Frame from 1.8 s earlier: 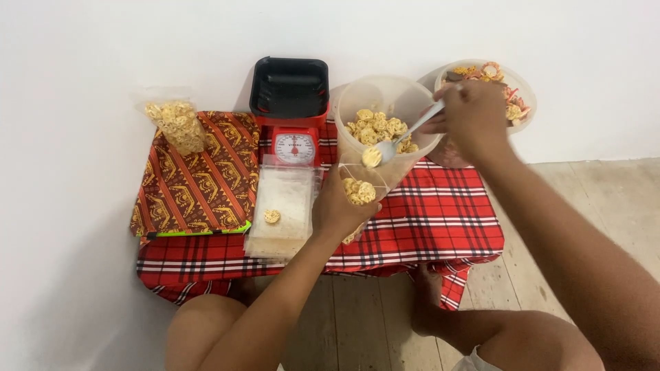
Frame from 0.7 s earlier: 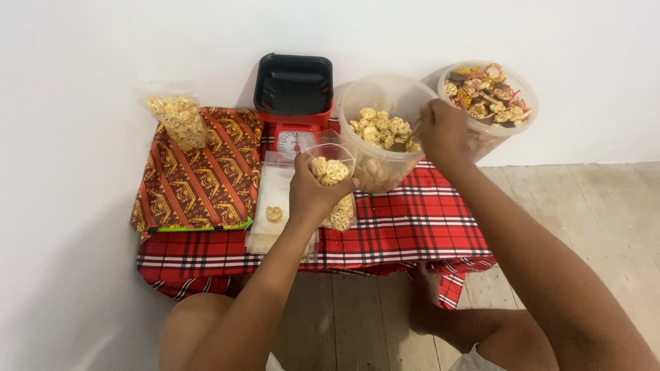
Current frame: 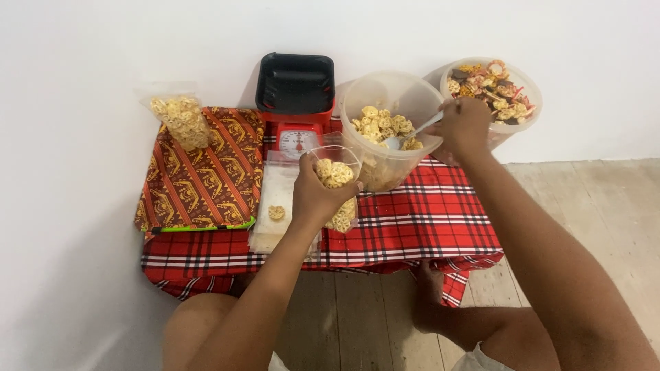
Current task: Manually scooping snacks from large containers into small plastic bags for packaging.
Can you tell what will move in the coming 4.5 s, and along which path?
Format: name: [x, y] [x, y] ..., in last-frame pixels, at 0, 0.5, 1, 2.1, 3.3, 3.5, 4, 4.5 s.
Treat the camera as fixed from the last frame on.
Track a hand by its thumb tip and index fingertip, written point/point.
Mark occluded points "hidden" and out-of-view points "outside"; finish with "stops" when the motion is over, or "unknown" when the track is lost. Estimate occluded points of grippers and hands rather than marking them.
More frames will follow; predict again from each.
metal spoon: [415, 132] [429, 120] [395, 146] [408, 126] stops
clear zip bag of yellow snacks: [337, 189] [353, 194] [364, 205] [356, 198] [339, 62] [320, 12] [307, 36] [301, 38]
left hand: [367, 187]/[321, 156] [376, 203]/[335, 158] [393, 209]/[355, 180] [362, 220]/[348, 178] [329, 100]/[324, 51] [306, 45]/outside [308, 53]/[291, 17] [305, 55]/[282, 17]
right hand: [452, 106]/[439, 112] [493, 86]/[477, 91] [409, 127]/[407, 126] [478, 118]/[475, 108] [359, 81]/[361, 61] [338, 28]/outside [314, 40]/[323, 15] [310, 54]/[330, 22]

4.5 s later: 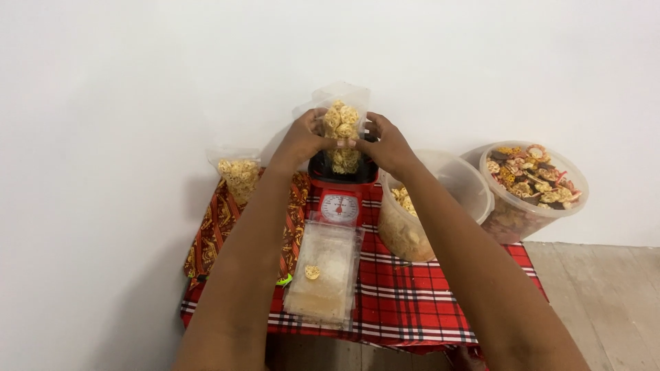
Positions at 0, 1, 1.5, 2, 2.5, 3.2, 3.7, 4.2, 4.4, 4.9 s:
clear zip bag of yellow snacks: [342, 129] [343, 136] [345, 133] [350, 127] [399, 248] [396, 291] [394, 298] [397, 300] stops
left hand: [345, 144]/[327, 111] [333, 145]/[314, 111] [334, 148]/[315, 111] [338, 138]/[334, 116] [402, 270]/[394, 220] [406, 296]/[404, 267] [403, 293]/[402, 273] [405, 299]/[405, 275] [404, 296]/[403, 278] [401, 293]/[401, 285]
right hand: [349, 143]/[368, 115] [356, 147]/[377, 114] [356, 149]/[372, 116] [360, 144]/[362, 135] [420, 268]/[420, 255] [425, 287]/[422, 279] [421, 290]/[419, 282] [427, 290]/[422, 290] [413, 297]/[413, 287] [413, 288]/[414, 290]

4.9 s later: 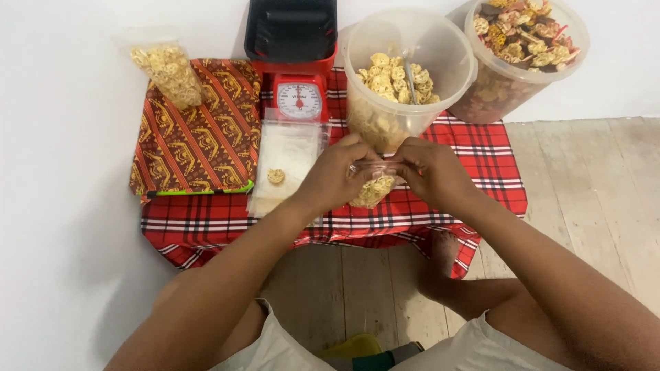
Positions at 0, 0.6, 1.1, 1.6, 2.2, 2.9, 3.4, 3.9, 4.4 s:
left hand: [378, 174]/[378, 166] [350, 166]/[354, 163] [360, 170]/[362, 163] [362, 164]/[367, 164] [369, 170]/[377, 154] [373, 171]/[376, 164] [374, 175]/[377, 164] [363, 171]/[362, 167] [388, 178]/[374, 142]
right hand: [391, 169]/[392, 171] [389, 163]/[391, 168] [390, 163]/[391, 166] [383, 172]/[380, 164] [385, 166]/[383, 167] [386, 167]/[385, 166] [397, 167]/[394, 168] [394, 167]/[399, 169] [418, 133]/[411, 141]

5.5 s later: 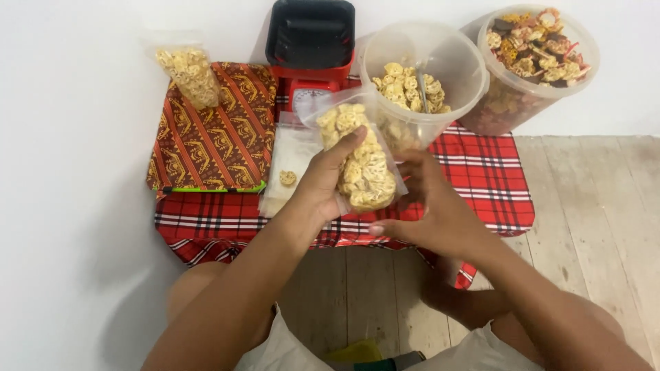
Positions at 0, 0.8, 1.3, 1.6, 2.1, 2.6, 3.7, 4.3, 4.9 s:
clear zip bag of yellow snacks: [357, 155] [374, 155] [393, 183] [398, 184] [403, 185] [391, 153] [406, 172] [378, 174] [354, 136]
left hand: [362, 134]/[365, 139] [381, 156]/[360, 132] [398, 167]/[385, 147] [392, 166]/[382, 152] [406, 167]/[391, 142] [410, 186]/[393, 152] [410, 204]/[396, 161] [371, 192]/[366, 165] [350, 166]/[345, 132]
right hand: [372, 234]/[396, 152] [377, 208]/[380, 174] [395, 198]/[401, 159] [396, 194]/[408, 158] [401, 179]/[408, 163] [394, 224]/[388, 162] [401, 168]/[418, 182] [393, 196]/[392, 174] [392, 191]/[401, 141]

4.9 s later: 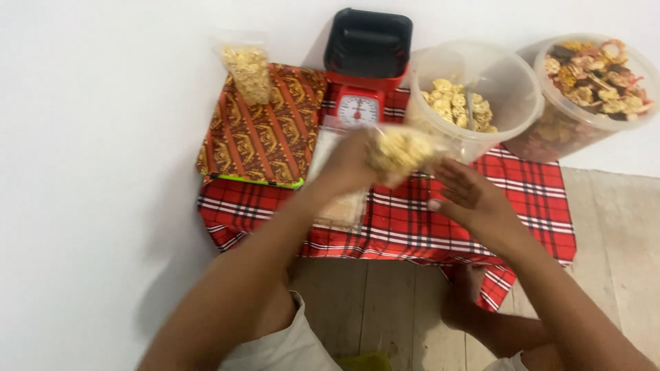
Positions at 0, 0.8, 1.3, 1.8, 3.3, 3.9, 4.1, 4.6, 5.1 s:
clear zip bag of yellow snacks: [400, 153] [284, 67] [265, 46] [283, 61] [287, 79] stops
empty clear zip bag: [332, 170] [332, 170] [332, 170] [332, 170] [337, 173] [351, 158] [370, 138] [460, 118] [418, 161]
round yellow snack piece: [324, 179] [324, 179] [324, 179] [324, 179] [324, 179] [348, 176] [369, 162] hidden hidden
left hand: [391, 181]/[390, 148] [282, 91]/[268, 68] [267, 62]/[248, 47] [282, 72]/[268, 56] [327, 166]/[313, 164] [319, 158]/[320, 153] [338, 145]/[337, 135] [462, 67]/[446, 58] [393, 93]/[446, 86]
right hand: [432, 212]/[446, 162] [364, 166]/[363, 134] [276, 90]/[290, 50] [285, 105]/[298, 64] [364, 187]/[363, 188] [370, 186]/[368, 186] [397, 177]/[397, 176] [478, 139]/[485, 135] [474, 187]/[464, 165]

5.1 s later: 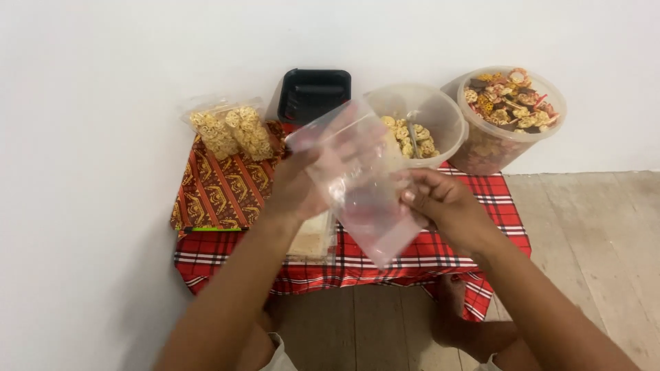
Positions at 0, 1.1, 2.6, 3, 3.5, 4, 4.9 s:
empty clear zip bag: [357, 180] [392, 207] [385, 210] [390, 212] [370, 209] [353, 201] [333, 179]
left hand: [318, 131]/[360, 119] [400, 263]/[394, 162] [378, 203]/[367, 220] [403, 274]/[385, 160] [388, 222]/[385, 184] [356, 163]/[345, 144] [335, 141]/[345, 143]
right hand: [408, 194]/[399, 177] [402, 207]/[392, 205] [393, 217]/[394, 228] [407, 212]/[408, 232] [407, 185]/[401, 201] [352, 250]/[357, 195] [366, 248]/[370, 196]

